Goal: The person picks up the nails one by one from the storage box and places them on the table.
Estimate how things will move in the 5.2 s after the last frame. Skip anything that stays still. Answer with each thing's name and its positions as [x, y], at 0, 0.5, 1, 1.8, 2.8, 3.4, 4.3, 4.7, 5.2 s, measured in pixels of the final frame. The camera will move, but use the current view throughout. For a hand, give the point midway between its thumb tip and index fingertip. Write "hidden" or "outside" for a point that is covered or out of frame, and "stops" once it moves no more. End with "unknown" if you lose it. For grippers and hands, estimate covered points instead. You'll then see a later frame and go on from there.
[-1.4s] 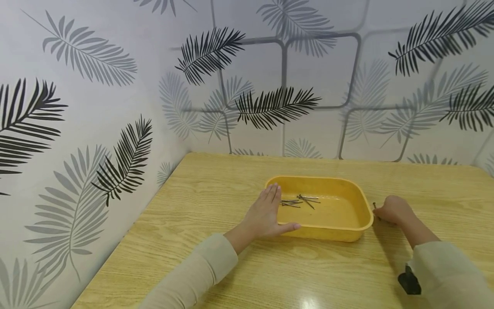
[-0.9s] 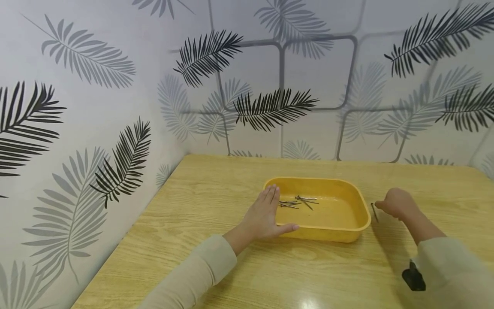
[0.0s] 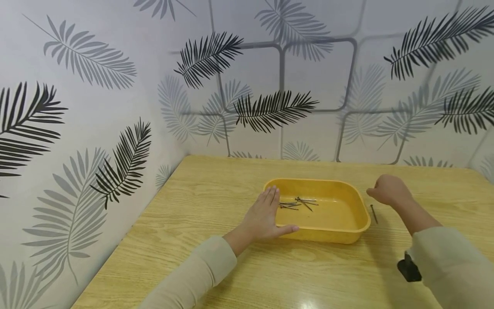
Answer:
right hand: [366, 191] [356, 186] [346, 185] [334, 189] [312, 201] [308, 202] [306, 201] [307, 202] [308, 205]

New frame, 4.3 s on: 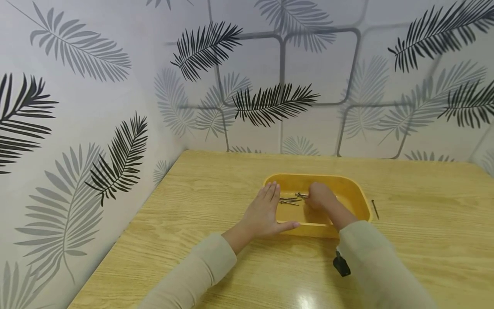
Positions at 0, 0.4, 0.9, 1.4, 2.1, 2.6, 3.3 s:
dark metal nail: [303, 199] [304, 199] [306, 200] [311, 195] [320, 184] [331, 180] [346, 180]
right hand: [307, 197] [307, 198] [308, 201] [313, 198] [320, 192] [331, 187] [345, 185]

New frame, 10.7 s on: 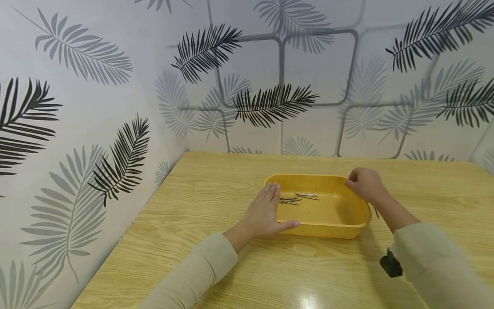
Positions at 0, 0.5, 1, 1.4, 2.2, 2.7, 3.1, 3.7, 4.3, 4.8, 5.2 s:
dark metal nail: [309, 197] [309, 197] [309, 197] [309, 197] [309, 197] [305, 198] [305, 200] [309, 202] [317, 194] [323, 188] [328, 182]
right hand: [341, 181] [331, 184] [320, 189] [311, 194] [312, 196] [311, 198] [310, 199] [310, 201] [317, 196] [324, 191] [329, 187]

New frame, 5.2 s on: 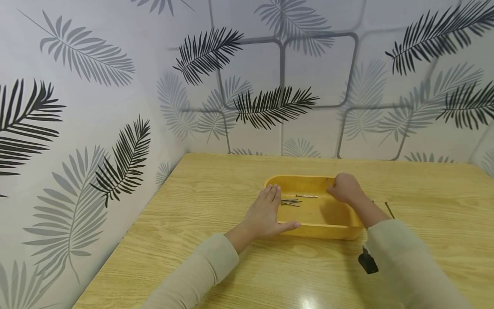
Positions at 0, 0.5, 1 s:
dark metal nail: [329, 184] [337, 177] [349, 176]
right hand: [329, 188] [336, 183] [346, 183]

